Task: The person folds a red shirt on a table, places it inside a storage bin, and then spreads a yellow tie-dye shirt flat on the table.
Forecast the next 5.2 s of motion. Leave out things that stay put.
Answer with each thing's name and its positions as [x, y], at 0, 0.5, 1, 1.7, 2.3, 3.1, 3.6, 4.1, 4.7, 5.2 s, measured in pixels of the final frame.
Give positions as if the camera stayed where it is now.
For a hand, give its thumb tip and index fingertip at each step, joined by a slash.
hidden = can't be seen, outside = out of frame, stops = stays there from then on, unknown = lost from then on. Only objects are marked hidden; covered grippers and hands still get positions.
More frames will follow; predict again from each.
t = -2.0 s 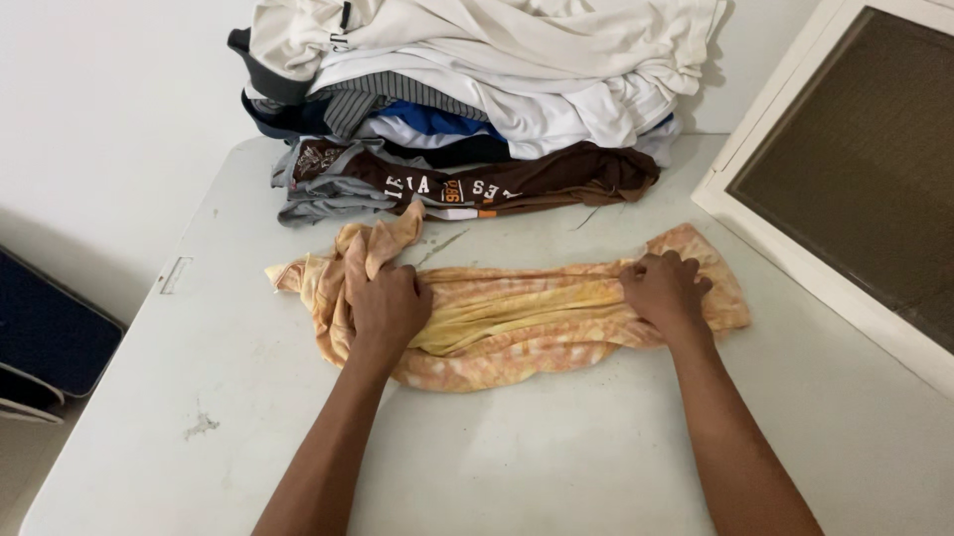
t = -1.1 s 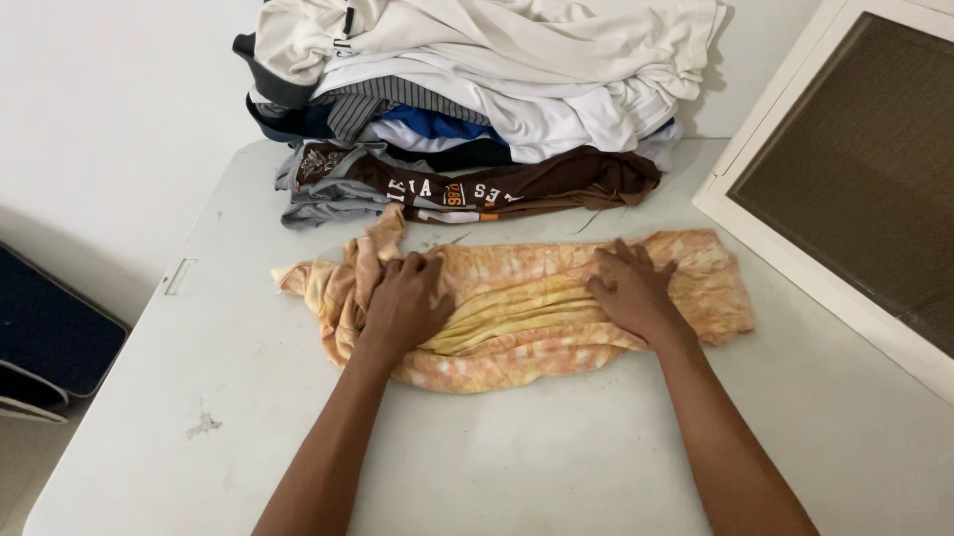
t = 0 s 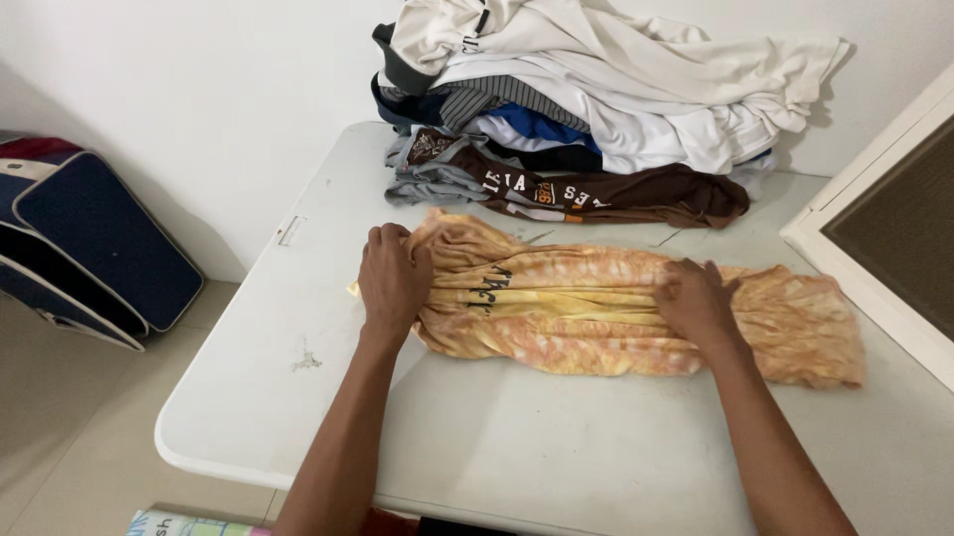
yellow tie-dye shirt: [584, 310] [600, 306] [600, 305] [600, 308] [592, 308] [593, 303] [586, 315] [586, 319] [575, 296] [585, 288]
left hand: [421, 250]/[403, 239] [435, 252]/[438, 242] [438, 265]/[418, 276] [430, 260]/[414, 282] [390, 214]/[372, 195] [430, 256]/[407, 227] [486, 285]/[474, 254] [478, 289]/[459, 255] [472, 248]/[442, 199] [492, 231]/[465, 184]
right hand: [655, 290]/[666, 268] [482, 242]/[490, 218] [498, 229]/[504, 217] [490, 226]/[499, 219] [478, 230]/[475, 198] [444, 260]/[454, 229] [559, 254]/[566, 230] [710, 314]/[737, 296] [686, 273]/[713, 247] [656, 243]/[674, 216]

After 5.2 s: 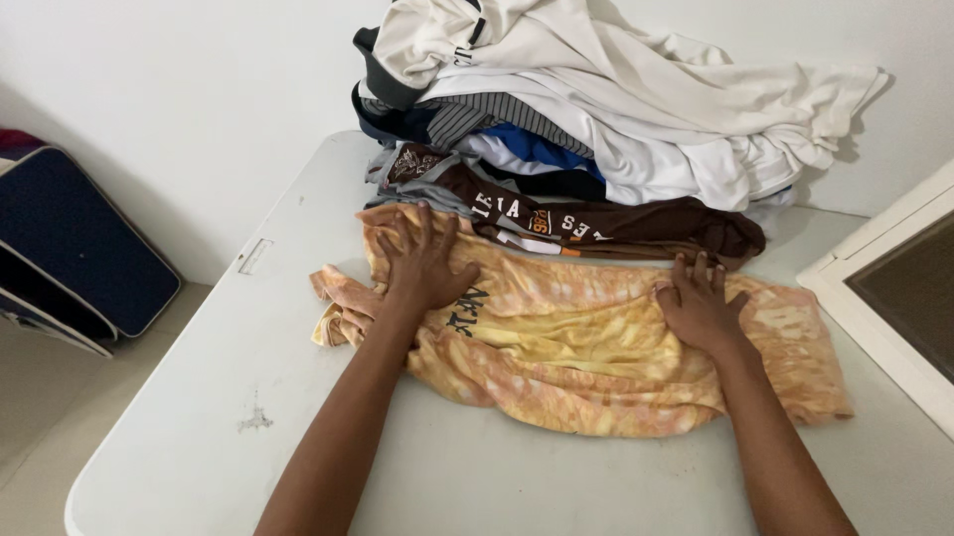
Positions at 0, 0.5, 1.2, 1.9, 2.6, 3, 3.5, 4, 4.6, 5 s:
yellow tie-dye shirt: [581, 335] [581, 316] [587, 323] [590, 372] [604, 379] [607, 411] [602, 422] [599, 435] [591, 409] [589, 408]
left hand: [480, 268]/[452, 212] [480, 248]/[456, 206] [464, 289]/[455, 258] [432, 428]/[435, 406] [435, 453]/[425, 419] [444, 458]/[419, 418] [379, 444]/[365, 416] [376, 467]/[355, 452] [441, 491]/[411, 442] [399, 448]/[413, 419]
right hand: [661, 287]/[681, 257] [659, 270]/[677, 243] [709, 333]/[718, 308] [743, 425]/[743, 406] [696, 422]/[712, 388] [764, 431]/[773, 413] [720, 471]/[746, 427] [773, 434]/[781, 428] [723, 423]/[740, 394] [769, 435]/[774, 420]

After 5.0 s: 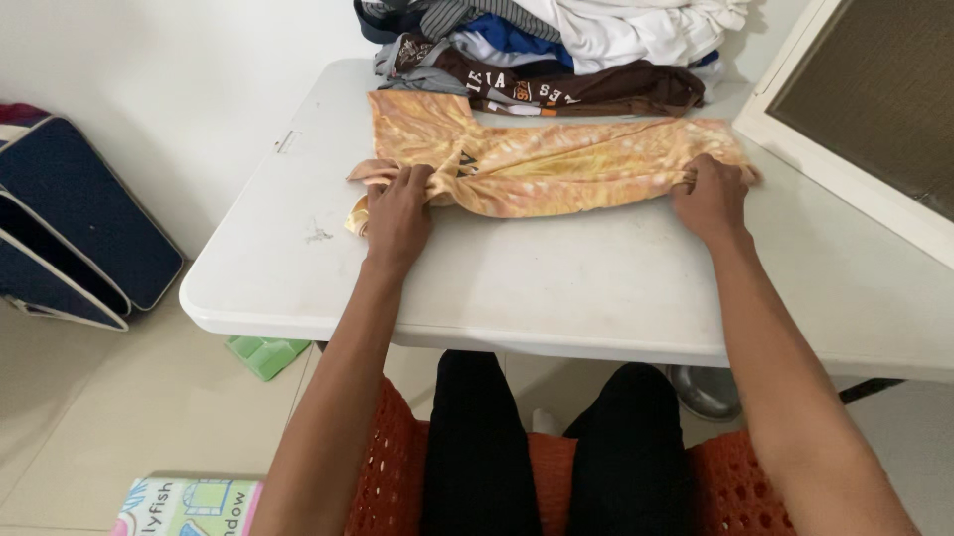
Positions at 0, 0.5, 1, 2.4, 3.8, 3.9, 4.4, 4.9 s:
yellow tie-dye shirt: [555, 165] [555, 174] [557, 172] [559, 179] [581, 211] [582, 208] [569, 220] [580, 221]
left hand: [420, 203]/[429, 173] [434, 224]/[439, 189] [444, 228]/[424, 192] [405, 200]/[401, 181] [428, 251]/[436, 215] [422, 248]/[429, 214] [426, 274]/[415, 256] [476, 267]/[470, 263]
right hand: [684, 181]/[688, 172] [658, 204]/[668, 187] [689, 183]/[706, 170] [754, 192]/[757, 169] [794, 293]/[793, 263] [753, 304]/[752, 274] [757, 293]/[750, 286] [669, 292]/[673, 272]

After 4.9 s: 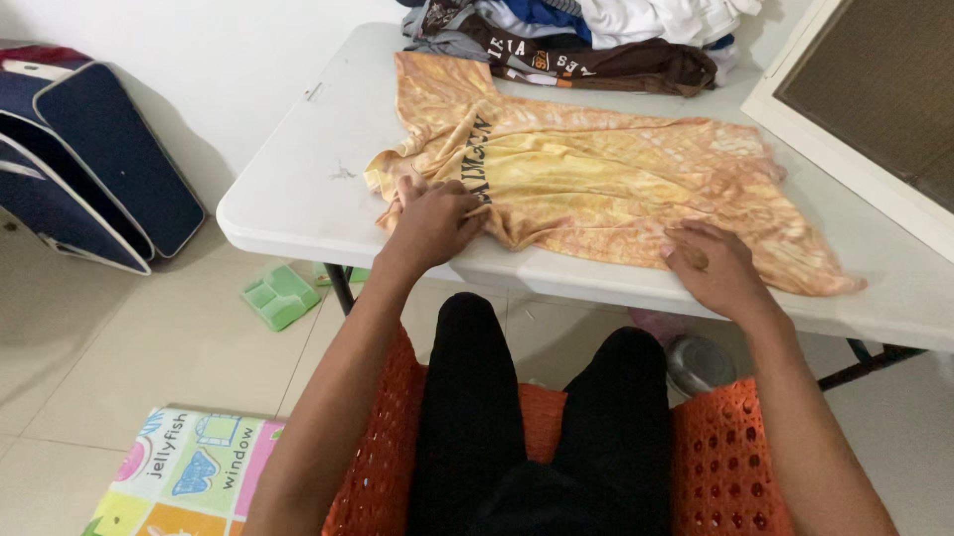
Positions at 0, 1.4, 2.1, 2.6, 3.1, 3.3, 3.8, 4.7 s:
yellow tie-dye shirt: [584, 179] [567, 193] [571, 190] [569, 182] [562, 192] [560, 188] [559, 196] [553, 209]
left hand: [482, 217]/[477, 214] [455, 220]/[426, 183] [504, 209]/[477, 174] [491, 207]/[469, 175] [489, 214]/[465, 181] [492, 201]/[467, 178] [471, 115]/[473, 114] [469, 74]/[460, 72]
right hand: [666, 253]/[671, 235] [705, 265]/[721, 240] [725, 262]/[757, 241] [729, 251]/[760, 223] [708, 249]/[730, 226] [709, 236]/[728, 221] [675, 121]/[679, 111] [671, 127]/[674, 116]

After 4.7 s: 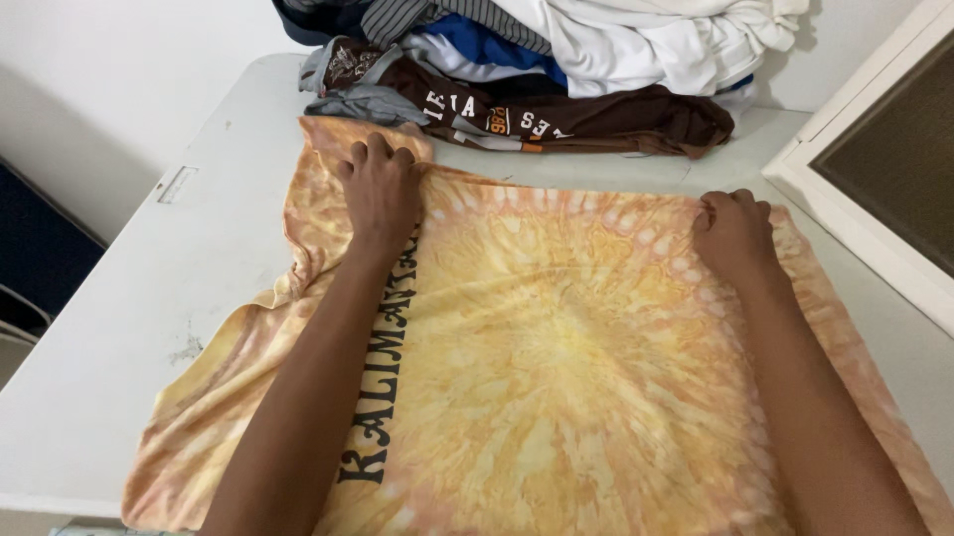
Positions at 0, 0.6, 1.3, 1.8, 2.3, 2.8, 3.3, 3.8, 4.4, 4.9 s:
yellow tie-dye shirt: [544, 342] [534, 363] [534, 355] [536, 353] [538, 356] [528, 344] [532, 347] [537, 342] [531, 338] [537, 343]
left hand: [422, 168]/[409, 165] [504, 202]/[500, 187] [521, 185]/[514, 174] [533, 173]/[522, 177] [574, 218]/[568, 214] [578, 222]/[557, 184] [566, 216]/[552, 177] [548, 205]/[538, 186] [379, 175]/[365, 161] [424, 228]/[406, 203]
right hand: [703, 220]/[706, 203] [718, 219]/[722, 196] [761, 223]/[764, 221] [779, 211]/[787, 205] [798, 212]/[808, 199] [631, 202]/[636, 185] [685, 213]/[687, 189] [630, 209]/[688, 190] [635, 211]/[683, 189] [637, 206]/[686, 182]

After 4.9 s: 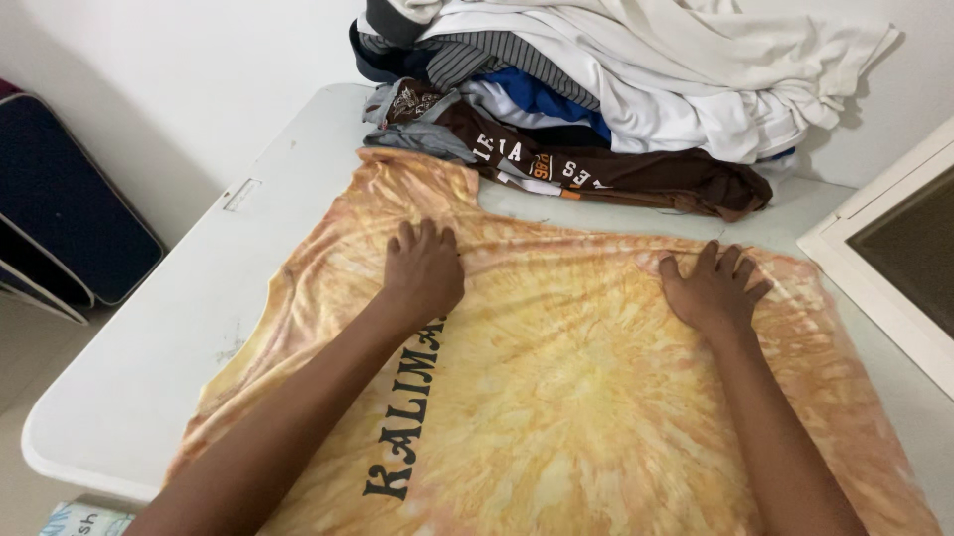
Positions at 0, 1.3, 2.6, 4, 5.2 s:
yellow tie-dye shirt: [555, 384] [546, 365] [552, 377] [552, 366] [570, 379]
left hand: [457, 258]/[442, 232] [483, 242]/[447, 196] [526, 271]/[500, 223] [452, 234]/[431, 187] [631, 374]/[612, 315]
right hand: [667, 259]/[719, 240] [703, 267]/[766, 261] [768, 314]/[800, 290] [764, 334]/[788, 301] [623, 316]/[628, 289]

